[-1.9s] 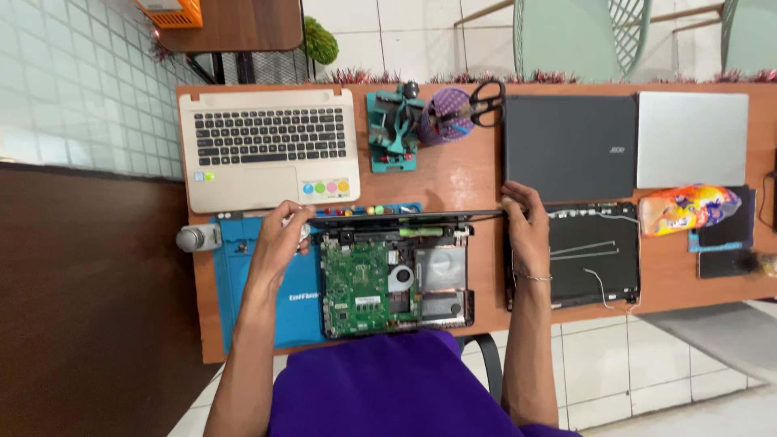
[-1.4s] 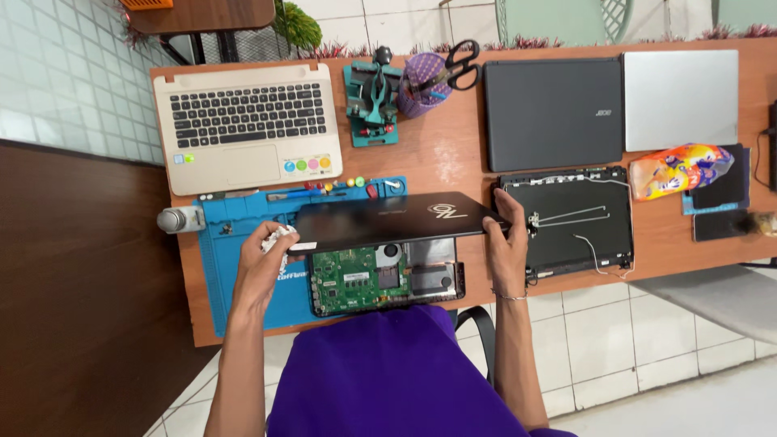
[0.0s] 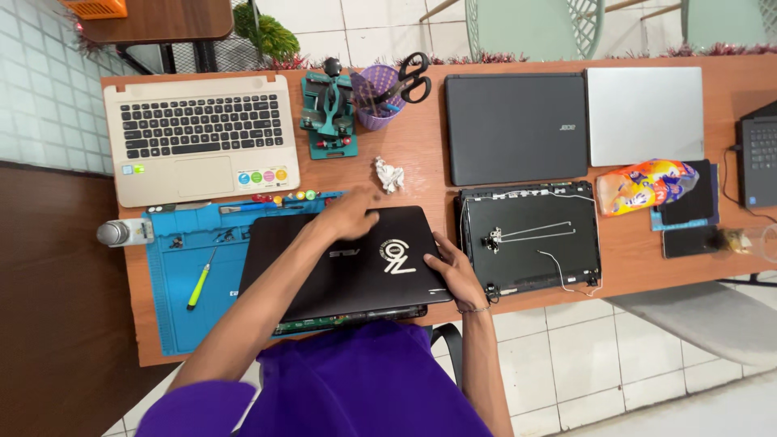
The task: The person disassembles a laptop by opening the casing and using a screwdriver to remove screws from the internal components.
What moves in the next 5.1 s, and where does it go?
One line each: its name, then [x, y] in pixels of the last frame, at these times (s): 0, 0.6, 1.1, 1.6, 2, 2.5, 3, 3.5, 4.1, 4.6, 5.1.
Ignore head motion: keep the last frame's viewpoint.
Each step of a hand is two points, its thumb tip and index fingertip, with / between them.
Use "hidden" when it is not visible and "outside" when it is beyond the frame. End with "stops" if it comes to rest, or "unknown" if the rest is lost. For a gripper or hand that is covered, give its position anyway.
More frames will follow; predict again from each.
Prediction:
black ASUS laptop with exposed motherboard: [344, 266] [348, 268] [353, 267] [353, 275] [356, 279] [361, 280] [363, 284] [359, 285] [360, 284] [358, 273] [357, 257]
left hand: [374, 215]/[376, 197] [251, 273]/[243, 265] [259, 274]/[259, 268] [257, 280]/[257, 272] [261, 278]/[264, 251] [285, 259]/[281, 243] [288, 257]/[281, 249] [280, 264]/[274, 253] [272, 256]/[271, 248] [271, 239]/[258, 224] [271, 232]/[263, 228]
right hand: [425, 257]/[433, 232] [426, 240]/[428, 222] [429, 240]/[429, 221] [439, 239]/[434, 226] [429, 241]/[425, 226] [426, 248]/[432, 225] [428, 243]/[436, 221] [425, 237]/[428, 218] [433, 222]/[432, 211] [430, 228]/[441, 202] [432, 215]/[444, 189]

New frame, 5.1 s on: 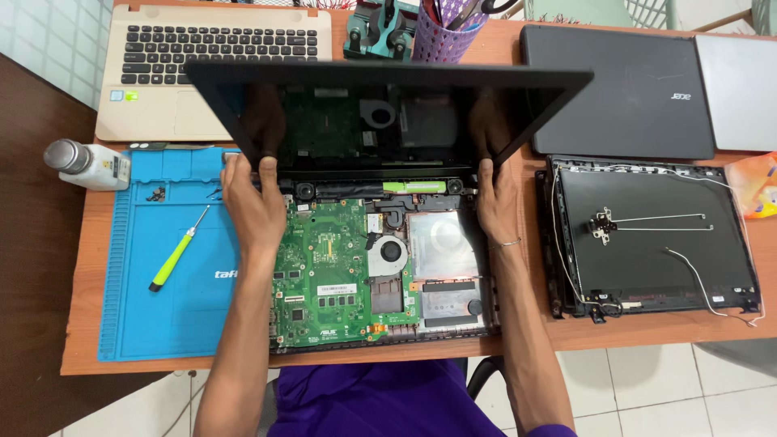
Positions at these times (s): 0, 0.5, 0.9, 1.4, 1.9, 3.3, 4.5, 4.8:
black ASUS laptop with exposed motherboard: [384, 211] [383, 195] [383, 193] [381, 192] [384, 199] [394, 194] [384, 195] [385, 193]
left hand: [271, 154]/[262, 157] [272, 144]/[266, 148] [272, 146]/[266, 161] [274, 157]/[268, 157] [272, 167]/[265, 167] [270, 173]/[263, 167] [266, 167]/[263, 174] [266, 167]/[263, 174]
right hand: [485, 159]/[498, 133] [484, 152]/[493, 134] [485, 156]/[489, 139] [482, 154]/[489, 133] [484, 164]/[493, 142] [502, 166]/[506, 165] [491, 170]/[487, 170] [492, 170]/[488, 171]

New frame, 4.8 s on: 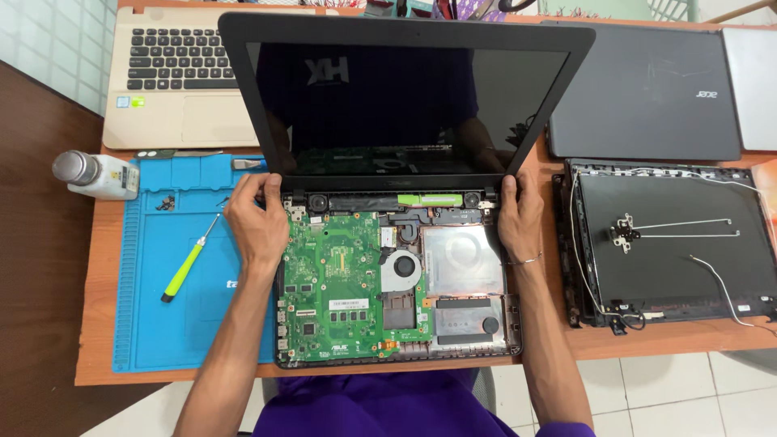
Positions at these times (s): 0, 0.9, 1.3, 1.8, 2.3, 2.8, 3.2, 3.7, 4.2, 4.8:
left hand: [276, 175]/[272, 182] [286, 189]/[279, 178] [287, 187]/[281, 177] [281, 214]/[276, 192] [326, 260]/[314, 228] [360, 262]/[350, 225] stops
right hand: [509, 175]/[504, 175] [492, 188]/[503, 171] [493, 188]/[503, 171] [498, 195]/[520, 163] [442, 249]/[441, 227] [432, 262]/[432, 220] [407, 248]/[402, 222] [404, 236]/[405, 223] stops

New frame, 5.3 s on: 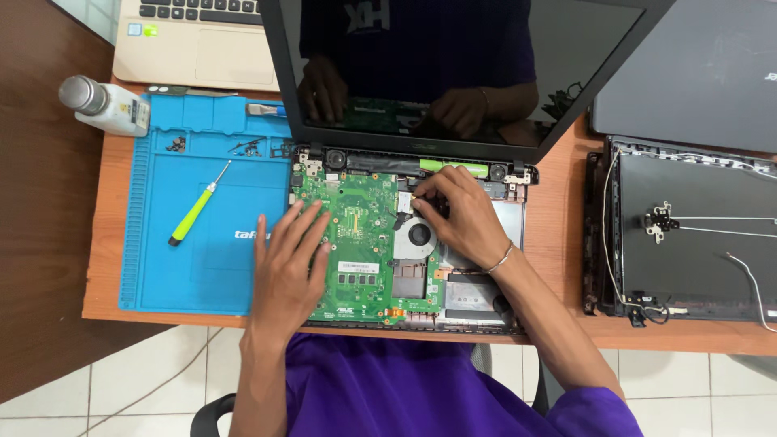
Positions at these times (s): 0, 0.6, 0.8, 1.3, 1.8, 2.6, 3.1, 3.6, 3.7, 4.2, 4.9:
left hand: [326, 245]/[325, 215] [267, 234]/[266, 211] [236, 223]/[223, 197] [209, 219]/[202, 206] stops
right hand: [415, 205]/[421, 196] [414, 230]/[416, 196] [391, 243]/[396, 199] [366, 237]/[371, 201] [327, 203]/[339, 179] [330, 190]/[333, 183] [329, 170]/[334, 166] [328, 170]/[336, 164] [329, 172]/[338, 166] [383, 174]/[385, 162] [426, 173]/[426, 160]

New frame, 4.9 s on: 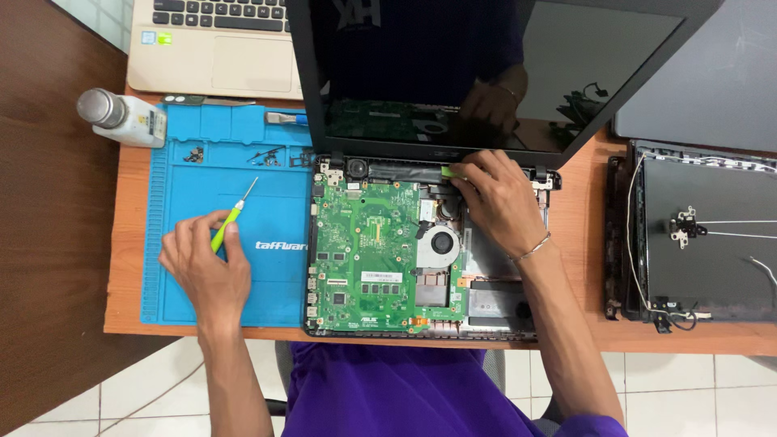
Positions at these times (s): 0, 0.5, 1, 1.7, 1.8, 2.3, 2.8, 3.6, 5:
lime-green screwdriver: [231, 218] [234, 217] [233, 217] [233, 219] [233, 218] [257, 221] [283, 194] [291, 179] hidden
left hand: [235, 228]/[228, 218] [235, 225]/[231, 220] [235, 226]/[231, 220] [237, 227]/[232, 218] [236, 226]/[231, 221] [250, 229]/[247, 219] [282, 200]/[277, 192] [296, 187]/[288, 181] [305, 181]/[309, 173]
right hand: [454, 181]/[455, 168] [454, 182]/[455, 168] [431, 184]/[437, 168] [430, 186]/[437, 169] [431, 185]/[437, 169] [384, 208]/[379, 186] [376, 219]/[354, 192] [376, 224]/[353, 192] [352, 227]/[342, 191]

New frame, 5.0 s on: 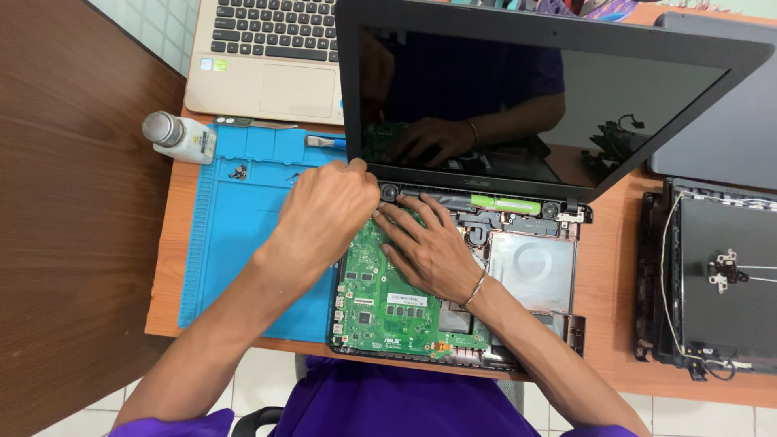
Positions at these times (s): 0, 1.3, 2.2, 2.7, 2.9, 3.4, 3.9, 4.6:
lime-green screwdriver: hidden hidden hidden hidden hidden [327, 208] [325, 221] [292, 234]
left hand: [345, 203]/[350, 196] [371, 203]/[373, 191] [350, 211]/[360, 196] [345, 200]/[340, 194] [339, 204]/[340, 194] [333, 210]/[314, 212] [325, 225]/[307, 228] [287, 239]/[281, 237]
right hand: [385, 249]/[378, 213] [391, 254]/[393, 235] [386, 251]/[383, 223] [387, 251]/[377, 215] [386, 252]/[376, 216] [386, 252]/[376, 216] [386, 254]/[376, 218] [380, 251]/[370, 219]

